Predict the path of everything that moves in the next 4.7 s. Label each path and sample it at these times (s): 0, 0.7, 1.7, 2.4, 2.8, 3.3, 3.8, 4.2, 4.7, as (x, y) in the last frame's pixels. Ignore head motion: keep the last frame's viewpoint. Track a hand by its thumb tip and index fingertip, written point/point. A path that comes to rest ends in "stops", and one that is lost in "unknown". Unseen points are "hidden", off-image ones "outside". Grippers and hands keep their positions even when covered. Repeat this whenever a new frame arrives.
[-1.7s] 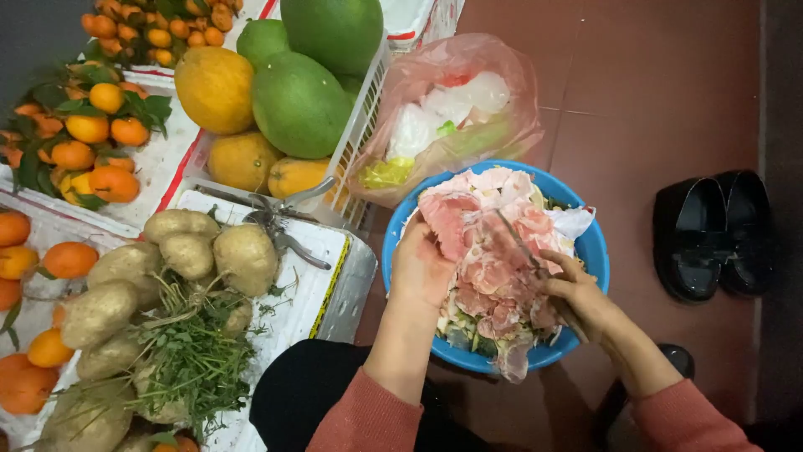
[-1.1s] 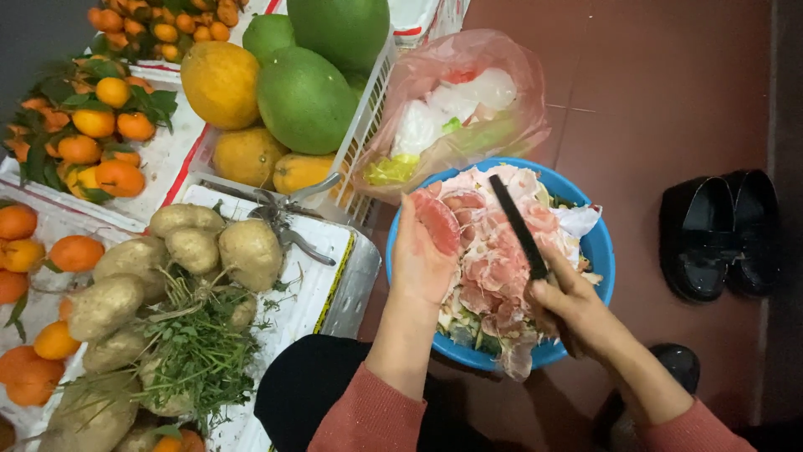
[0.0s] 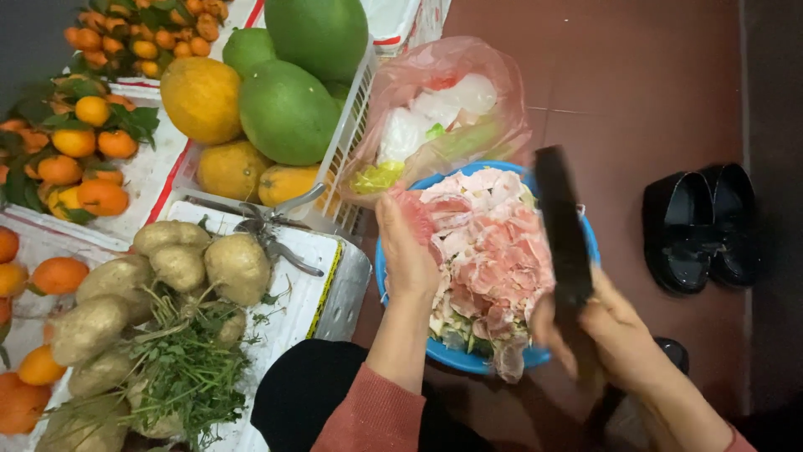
knife with dark blade and wooden handle: (572, 282) (488, 310) (473, 296) (472, 273) (499, 273) (518, 243) (506, 291) (494, 283) (472, 263)
pink pomelo segment: (417, 220) (410, 224) (407, 221) (438, 250) (453, 258) (440, 242) (437, 232) (438, 225) (450, 256)
left hand: (383, 204)/(404, 182) (380, 202)/(404, 187) (378, 218)/(403, 200) (427, 206)/(430, 206) (441, 208)/(451, 216) (423, 206)/(449, 190) (422, 205)/(441, 193) (421, 210)/(438, 196) (434, 224)/(443, 214)
right hand: (581, 303)/(548, 262) (484, 334)/(489, 269) (463, 315)/(470, 257) (472, 294)/(459, 249) (516, 263)/(483, 241) (530, 272)/(516, 232) (513, 316)/(508, 239) (489, 307)/(491, 237) (470, 289)/(472, 228)

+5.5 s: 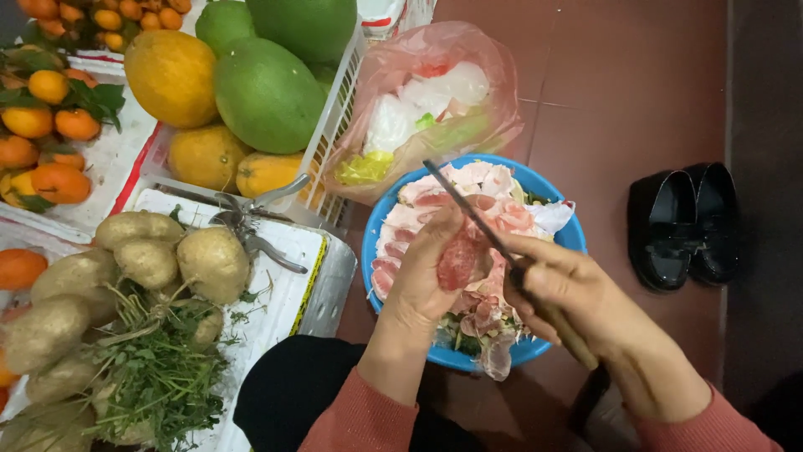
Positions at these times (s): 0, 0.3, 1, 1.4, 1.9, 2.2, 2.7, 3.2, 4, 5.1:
knife with dark blade and wooden handle: (512, 264) (506, 290) (499, 268) (501, 260) (550, 253) (541, 238) (506, 269) stops
pink pomelo segment: (459, 260) (451, 259) (466, 270) (469, 266) (468, 263) (455, 242) (447, 231) (459, 239) (595, 272) outside
left hand: (453, 213)/(474, 213) (446, 208)/(472, 198) (465, 223)/(484, 212) (469, 227)/(484, 217) (474, 220)/(497, 215) (448, 206)/(467, 197) (434, 202)/(445, 187) (445, 206)/(453, 192) (466, 207)/(441, 180) unknown
right hand: (533, 274)/(492, 243) (505, 320)/(505, 241) (494, 301)/(496, 229) (510, 288)/(497, 238) (582, 252)/(531, 232) (540, 255)/(540, 235) (544, 235)/(547, 234) (530, 231)/(531, 209) (620, 285)/(608, 248) outside

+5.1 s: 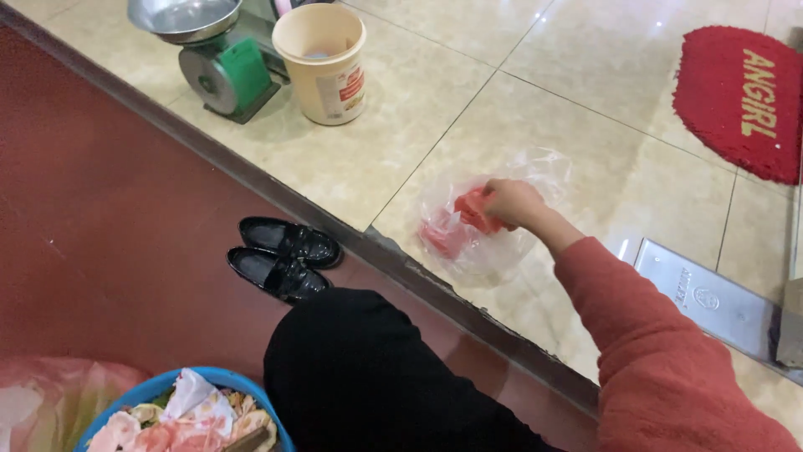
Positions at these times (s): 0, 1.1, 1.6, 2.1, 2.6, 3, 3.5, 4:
knife with dark blade and wooden handle: (247, 442) (247, 442) (247, 442) outside outside outside outside outside

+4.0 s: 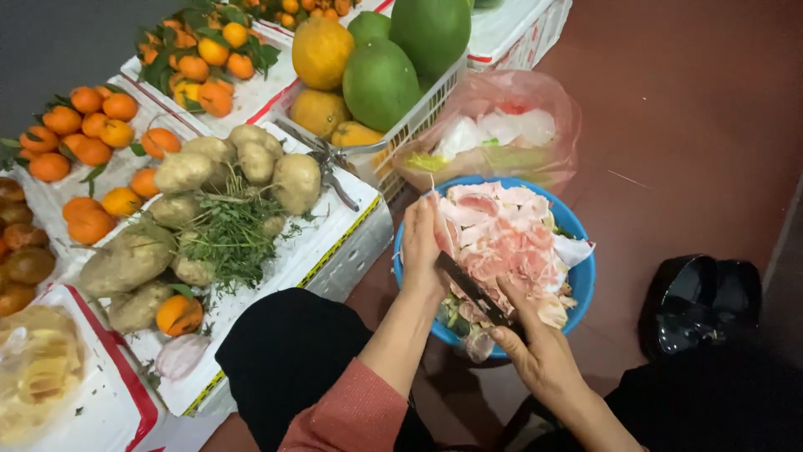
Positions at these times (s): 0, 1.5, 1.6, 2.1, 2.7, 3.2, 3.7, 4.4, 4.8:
knife with dark blade and wooden handle: (496, 314) (504, 298) (499, 285) (532, 258) (526, 249) (523, 284) (510, 262) (532, 254) (559, 281)
pink pomelo segment: (442, 232) (480, 243) (488, 254) (495, 281) (491, 276) (489, 275) (505, 296) (505, 283) (515, 284)
left hand: (421, 205)/(438, 199) (469, 221)/(482, 231) (478, 226)/(489, 238) (499, 236)/(499, 244) (491, 241)/(498, 241) (479, 235)/(494, 232) (489, 259)/(505, 244) (507, 245)/(518, 248) (519, 251)/(536, 252)
right hand: (494, 333)/(504, 284) (503, 320)/(518, 266) (500, 309)/(511, 260) (545, 268)/(527, 241) (546, 264)/(531, 236) (526, 309)/(535, 254) (520, 296)/(519, 247) (551, 281)/(531, 257) (579, 272)/(546, 264)

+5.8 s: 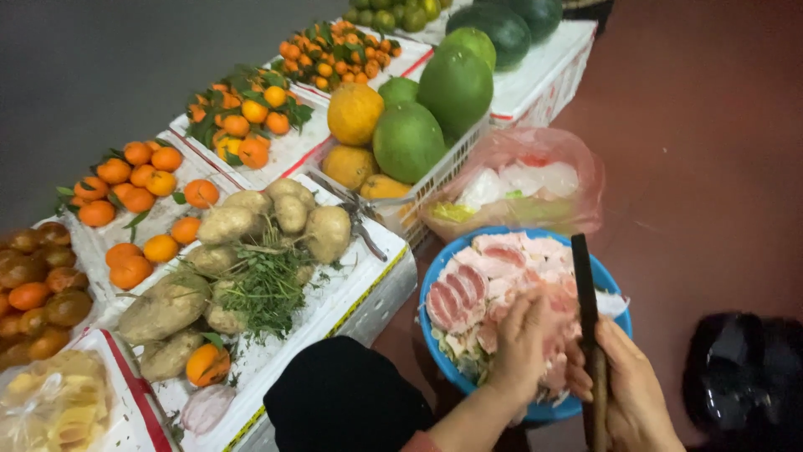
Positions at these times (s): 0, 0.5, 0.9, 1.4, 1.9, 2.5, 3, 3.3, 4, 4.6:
knife with dark blade and wooden handle: (591, 342) (576, 329) (549, 331) (571, 349) stops
pink pomelo segment: (552, 333) (520, 299) (499, 285) (516, 283) (512, 278) (517, 292) (513, 290) (515, 290) (511, 302) (514, 307)
left hand: (539, 300)/(558, 295) (503, 275)/(512, 263) (454, 259)/(484, 246) (494, 272)/(509, 247) (523, 281)/(507, 253) (534, 288)/(523, 262) (526, 304)/(509, 258) (530, 303)/(511, 258) (500, 271)/(505, 259) (507, 270)/(514, 265)
right hand: (603, 323)/(579, 324) (591, 316)/(585, 317) (546, 343)/(563, 332) (520, 300)/(526, 289) (536, 300)/(531, 294) (527, 323)/(524, 317) (543, 324)/(537, 316) (534, 322)/(531, 317) (532, 335)/(537, 330) (531, 338)/(533, 328)

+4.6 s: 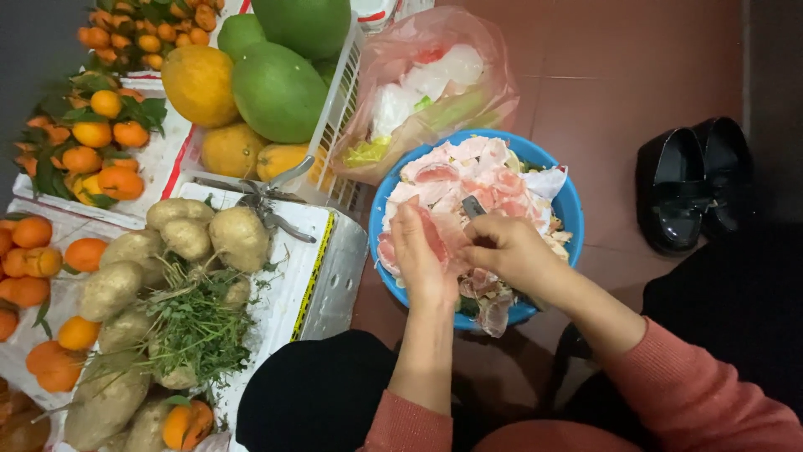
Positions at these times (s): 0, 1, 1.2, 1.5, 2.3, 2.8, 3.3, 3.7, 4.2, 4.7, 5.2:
pink pomelo segment: (433, 236) (444, 236) (422, 237) (426, 235) (461, 217) (461, 215) (451, 210) (451, 222) (445, 222) (427, 221) (414, 228)
left hand: (406, 204)/(417, 191) (424, 207)/(435, 196) (396, 210)/(413, 201) (407, 213)/(406, 202) (452, 213)/(446, 190) (450, 212)/(444, 188) (458, 215)/(444, 188) (423, 209)/(433, 192) (433, 209)/(437, 190) (400, 202)/(429, 215) (401, 216)/(398, 203)
right hand: (463, 258)/(462, 247) (492, 186)/(494, 182) (522, 162)/(529, 159) (469, 240)/(472, 206) (481, 202)/(476, 168) (473, 196)/(471, 180) (474, 197)/(466, 188) (474, 199)/(466, 194) (455, 206)/(456, 200) (466, 214)/(469, 206) (440, 252)/(444, 242)

